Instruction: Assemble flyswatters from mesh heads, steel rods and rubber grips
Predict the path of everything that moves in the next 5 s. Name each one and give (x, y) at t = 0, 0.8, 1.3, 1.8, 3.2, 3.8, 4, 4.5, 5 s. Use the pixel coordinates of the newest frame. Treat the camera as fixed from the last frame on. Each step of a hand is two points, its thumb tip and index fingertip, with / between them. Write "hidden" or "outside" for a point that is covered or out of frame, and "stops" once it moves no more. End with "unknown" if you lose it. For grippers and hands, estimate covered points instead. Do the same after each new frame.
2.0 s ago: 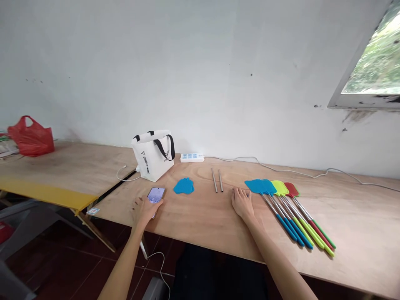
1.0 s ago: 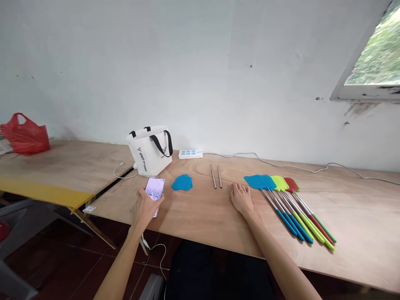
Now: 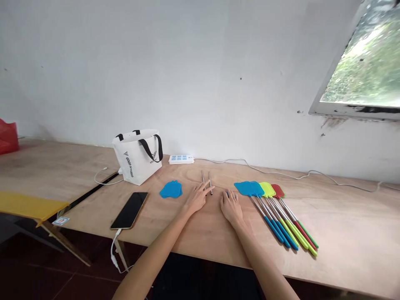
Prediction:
blue mesh head: (171, 189) (171, 189) (171, 189) (171, 189) (171, 189) (172, 190) (171, 191) (164, 197) (166, 200)
steel rod: (211, 183) (210, 198) (212, 198) (213, 200) (206, 207) (202, 208) stops
steel rod: (204, 182) (200, 188) (207, 197) (210, 199) (205, 209) (202, 211) stops
blue rubber grip: hidden (228, 200) (225, 205) (226, 209) (229, 216) stops
left hand: (203, 196)/(215, 189) (210, 198)/(213, 191) (205, 201)/(213, 196) (210, 203)/(214, 200) (202, 189)/(198, 193) (181, 192)/(179, 183) (180, 193)/(179, 187) (171, 199)/(177, 191) (173, 198)/(175, 191)
right hand: (224, 199)/(222, 194) (225, 210)/(223, 200) (223, 223)/(220, 213) (226, 224)/(220, 217) (230, 224)/(227, 213) stops

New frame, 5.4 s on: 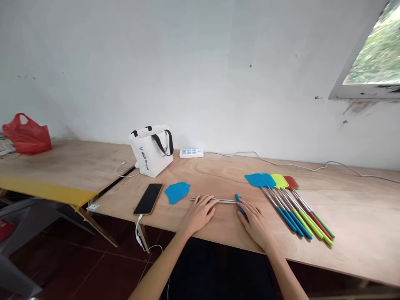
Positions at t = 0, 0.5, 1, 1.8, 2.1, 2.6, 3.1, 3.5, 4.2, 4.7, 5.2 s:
left hand: (214, 209)/(221, 201) (212, 208)/(216, 208) (204, 208)/(217, 205) (209, 207)/(218, 206) (209, 206)/(218, 206) (210, 207)/(218, 205) (210, 208)/(219, 206) (208, 208)/(218, 208) (203, 209)/(218, 207) (205, 209)/(220, 208) (211, 206)/(217, 204)
right hand: (240, 213)/(235, 203) (246, 210)/(244, 206) (254, 209)/(250, 206) (254, 209)/(249, 207) (256, 210)/(250, 207) (252, 209)/(248, 208) (252, 209)/(249, 206) (253, 208)/(249, 206) (249, 210)/(246, 211) (246, 211)/(244, 212) (250, 210)/(247, 209)

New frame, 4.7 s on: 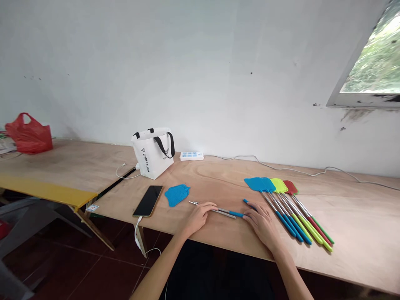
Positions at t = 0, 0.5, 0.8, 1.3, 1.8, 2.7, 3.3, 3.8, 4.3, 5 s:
steel rod: (212, 208) (212, 206) (211, 205) (212, 204) (213, 204) (213, 204) (213, 204) (214, 202) (216, 202) (217, 201)
blue rubber grip: (239, 215) (237, 210) (233, 208) (233, 205) (234, 205) (234, 205) (234, 205) (234, 205) (237, 206) (239, 206)
blue rubber grip: (251, 206) (251, 206) (251, 206) (255, 209) (247, 213) (235, 217) (234, 214) (234, 212) (234, 211) (235, 209)
left hand: (205, 212)/(220, 211) (211, 208)/(217, 207) (210, 207)/(215, 205) (210, 208)/(214, 208) (210, 208)/(213, 209) (213, 211)/(214, 213) (212, 210)/(214, 209) (200, 206)/(208, 201) (198, 203)/(205, 196) (195, 201)/(200, 194)
right hand: (245, 215)/(244, 216) (250, 213)/(247, 212) (248, 216)/(242, 207) (259, 212)/(260, 212) (252, 214)/(247, 212) (239, 217)/(236, 219) (239, 215)/(237, 215) (244, 214)/(242, 204) (246, 215)/(245, 206) (250, 212)/(248, 209)

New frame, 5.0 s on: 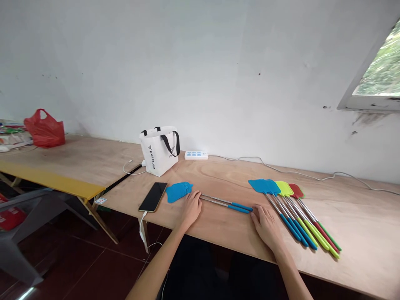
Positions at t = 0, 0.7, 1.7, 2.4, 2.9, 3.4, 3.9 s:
left hand: (198, 199)/(203, 193) (202, 200)/(205, 192) (203, 201)/(205, 199) (202, 201)/(204, 200) (203, 201)/(204, 201) (206, 201)/(204, 202) (207, 201)/(204, 203)

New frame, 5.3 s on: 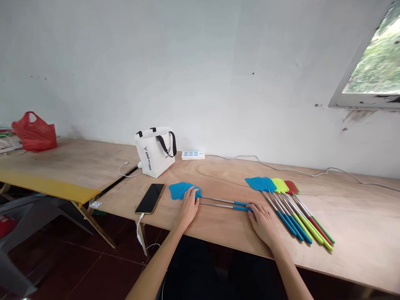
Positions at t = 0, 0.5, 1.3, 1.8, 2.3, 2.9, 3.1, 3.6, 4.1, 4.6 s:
blue mesh head: (191, 193) (191, 196) (194, 192) (194, 192) (195, 193) (198, 193) (203, 196) stops
steel rod: (222, 200) (224, 204) (226, 207) (223, 211) (227, 213) (235, 208) stops
steel rod: (222, 206) (223, 207) (223, 212) (223, 214) (226, 216) (231, 213) stops
blue rubber grip: (243, 204) (246, 206) (248, 209) (251, 216) (257, 218) (259, 215) (265, 215) (267, 216) stops
blue rubber grip: (243, 208) (243, 210) (245, 217) (246, 219) (246, 221) (262, 225) stops
left hand: (197, 198)/(198, 191) (199, 196)/(191, 190) (198, 191)/(187, 180) (199, 191)/(188, 181) (200, 191)/(192, 184) (200, 190)/(194, 184) (203, 190)/(198, 188) stops
right hand: (251, 212)/(246, 208) (247, 212)/(246, 210) (238, 217)/(236, 214) (236, 214)/(232, 211) (238, 216)/(235, 217) (247, 214)/(235, 207) (248, 214)/(236, 200) (243, 212)/(236, 202) stops

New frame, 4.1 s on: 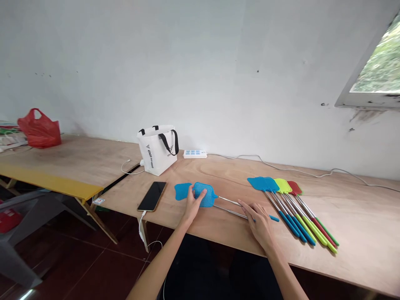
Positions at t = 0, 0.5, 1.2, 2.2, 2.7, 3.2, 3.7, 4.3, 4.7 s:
blue mesh head: (204, 195) (205, 196) (216, 200) (204, 189) (199, 197) stops
blue mesh head: (183, 191) (183, 191) (183, 191) (183, 191) (184, 190) (183, 191) (183, 193) (178, 194) (197, 187)
steel rod: (238, 203) (238, 205) (247, 214) (234, 195) (231, 197) stops
steel rod: (234, 212) (234, 212) (234, 212) (234, 212) (232, 209) (235, 209) (235, 209) (236, 210) (244, 210)
blue rubber grip: (269, 216) (272, 217) (282, 230) (254, 198) (250, 197) stops
blue rubber grip: (264, 224) (264, 224) (264, 224) (264, 224) (264, 223) (266, 223) (266, 222) (267, 224) (273, 223)
left hand: (204, 189)/(200, 186) (206, 190)/(199, 187) (215, 202)/(210, 191) (205, 195)/(196, 179) (192, 195)/(189, 185) (181, 194)/(177, 187) (186, 200)/(179, 188) (179, 191)/(171, 178) (197, 184)/(194, 184)
right hand: (246, 211)/(238, 200) (248, 212)/(238, 203) (240, 214)/(235, 212) (239, 214)/(234, 210) (239, 213)/(236, 215) (241, 213)/(235, 212) (242, 213)/(235, 212) (241, 213)/(233, 210) (245, 213)/(236, 207)

